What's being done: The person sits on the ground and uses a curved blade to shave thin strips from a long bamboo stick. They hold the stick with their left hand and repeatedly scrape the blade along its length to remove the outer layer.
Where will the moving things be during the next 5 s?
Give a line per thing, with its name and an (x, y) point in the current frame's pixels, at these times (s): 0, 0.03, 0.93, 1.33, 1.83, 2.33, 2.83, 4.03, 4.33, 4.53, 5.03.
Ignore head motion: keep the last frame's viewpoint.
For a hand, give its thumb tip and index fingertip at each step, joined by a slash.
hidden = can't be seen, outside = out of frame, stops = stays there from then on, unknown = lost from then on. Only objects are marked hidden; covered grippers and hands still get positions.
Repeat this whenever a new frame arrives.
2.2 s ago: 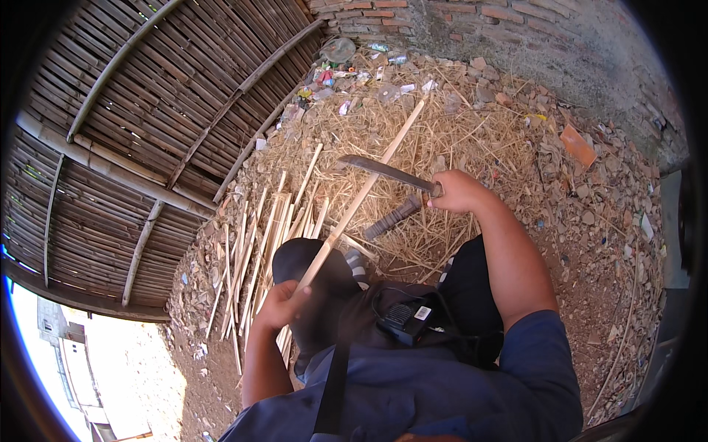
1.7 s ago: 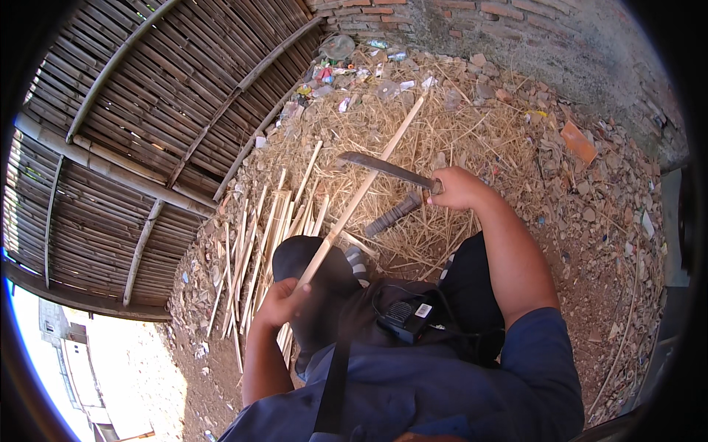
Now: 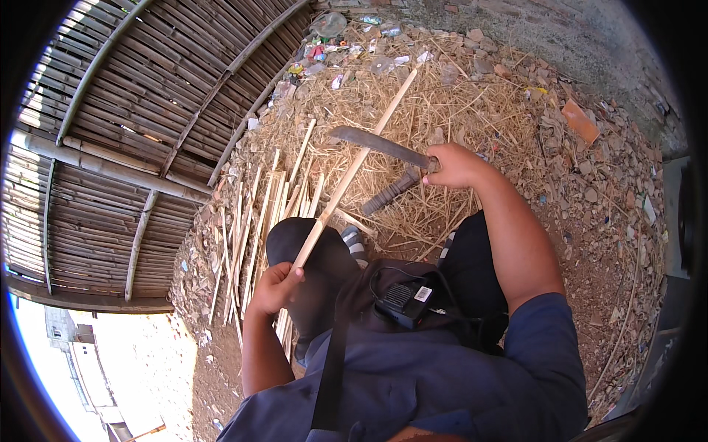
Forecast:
curved machete blade: (388, 147) (388, 147) (388, 148) (388, 148) (389, 148) (388, 149) (389, 148) (371, 175) (397, 131) (371, 173) (380, 157)
right hand: (428, 183)/(431, 165) (428, 183)/(431, 165) (427, 184)/(430, 166) (427, 184)/(430, 168) (426, 185)/(432, 172) (426, 186)/(429, 169) (426, 185)/(430, 167) (420, 194)/(424, 180) (435, 167)/(441, 157) (420, 194)/(425, 178) (424, 185)/(429, 170)

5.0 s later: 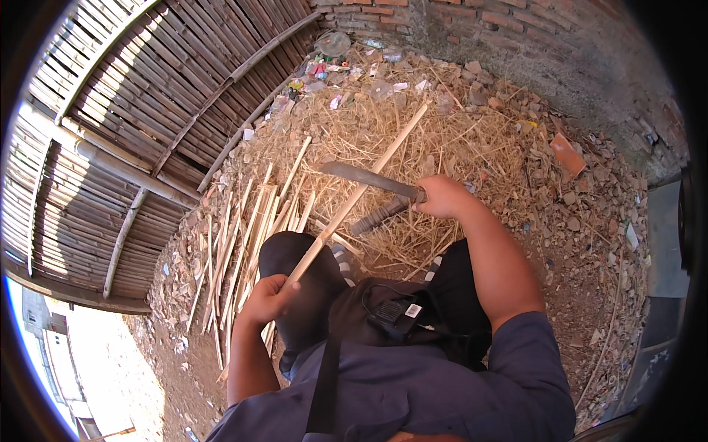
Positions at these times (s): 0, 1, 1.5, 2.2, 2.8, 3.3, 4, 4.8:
curved machete blade: (377, 180) (402, 152) (374, 181) (381, 177) (372, 187) stops
right hand: (417, 210)/(422, 196) (429, 190)/(438, 180) (415, 211)/(419, 196) (420, 208)/(423, 195) (413, 213)/(418, 202) (419, 211)/(424, 199) stops

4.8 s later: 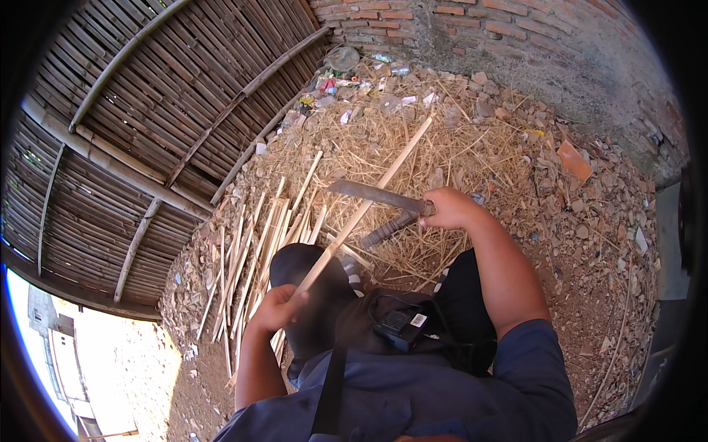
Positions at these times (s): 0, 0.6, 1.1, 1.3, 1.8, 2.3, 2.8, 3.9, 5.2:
curved machete blade: (384, 197) (384, 197) (385, 198) (386, 198) (384, 198) (384, 198) (382, 197) (369, 215) (404, 174)
right hand: (423, 225)/(430, 211) (423, 226)/(428, 209) (423, 226)/(427, 211) (423, 226)/(427, 210) (421, 229)/(427, 211) (421, 229)/(424, 211) (421, 228)/(425, 214) (413, 239)/(417, 225) (431, 211)/(437, 199)

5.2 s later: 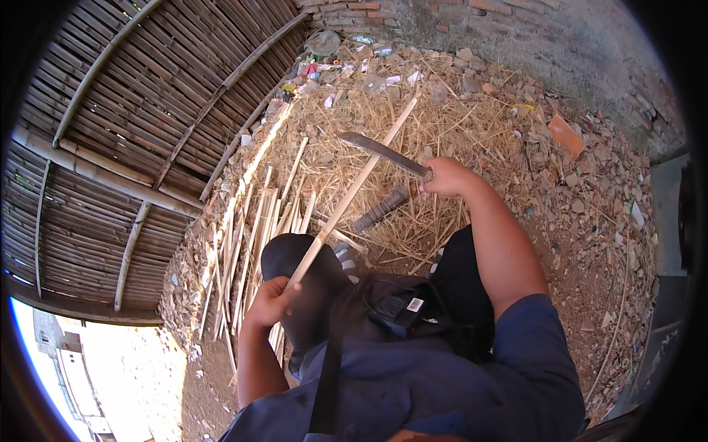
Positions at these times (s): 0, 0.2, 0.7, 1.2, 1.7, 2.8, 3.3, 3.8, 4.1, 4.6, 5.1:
curved machete blade: (391, 155) (370, 182) (381, 165) (376, 173) (378, 172) (386, 159) (383, 161) (370, 178) (380, 166) (388, 158) (373, 177)
right hand: (421, 191)/(427, 178) (412, 211)/(413, 194) (418, 199)/(421, 184) (418, 204)/(418, 189) (418, 203)/(417, 185) (423, 194)/(425, 181) (419, 195)/(422, 182) (412, 206)/(416, 192) (419, 198)/(422, 183) (423, 193)/(425, 178) (417, 205)/(415, 190)

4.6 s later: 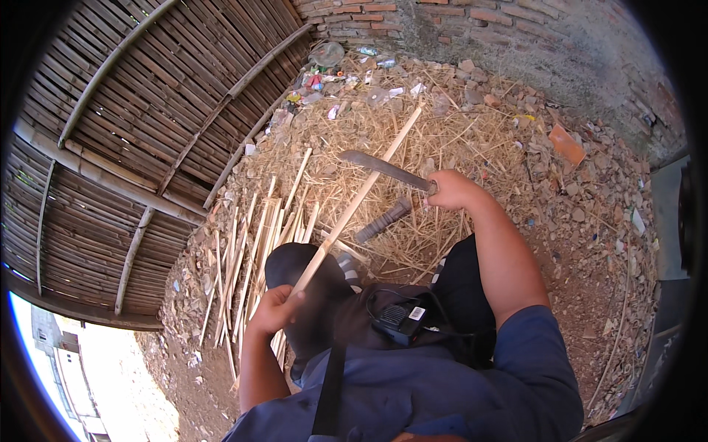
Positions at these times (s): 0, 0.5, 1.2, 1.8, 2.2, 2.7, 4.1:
curved machete blade: (392, 170) (377, 189) (398, 158) (385, 174) (395, 162) (379, 177) (391, 173)
right hand: (426, 205)/(428, 190) (420, 216)/(418, 202) (429, 196)/(437, 186) (422, 207)/(428, 195) (426, 199)/(430, 188) (418, 211)/(422, 198) (427, 206)/(430, 193)

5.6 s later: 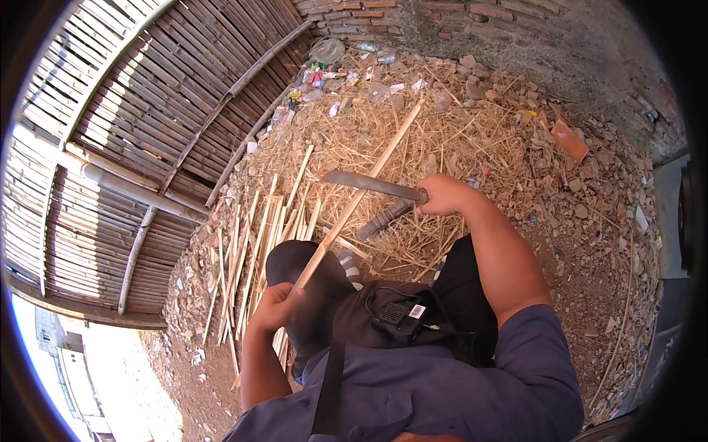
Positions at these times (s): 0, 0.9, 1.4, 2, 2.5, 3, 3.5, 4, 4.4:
curved machete blade: (378, 186) (378, 186) (378, 187) (379, 189) (379, 189) (363, 200) (362, 207) (362, 209) (391, 161)
right hand: (422, 212)/(423, 199) (420, 215)/(421, 200) (417, 217)/(420, 202) (416, 222)/(421, 208) (416, 222)/(421, 209) (414, 217)/(416, 207) (411, 225)/(415, 209) (409, 228)/(412, 214) (423, 197)/(429, 185)

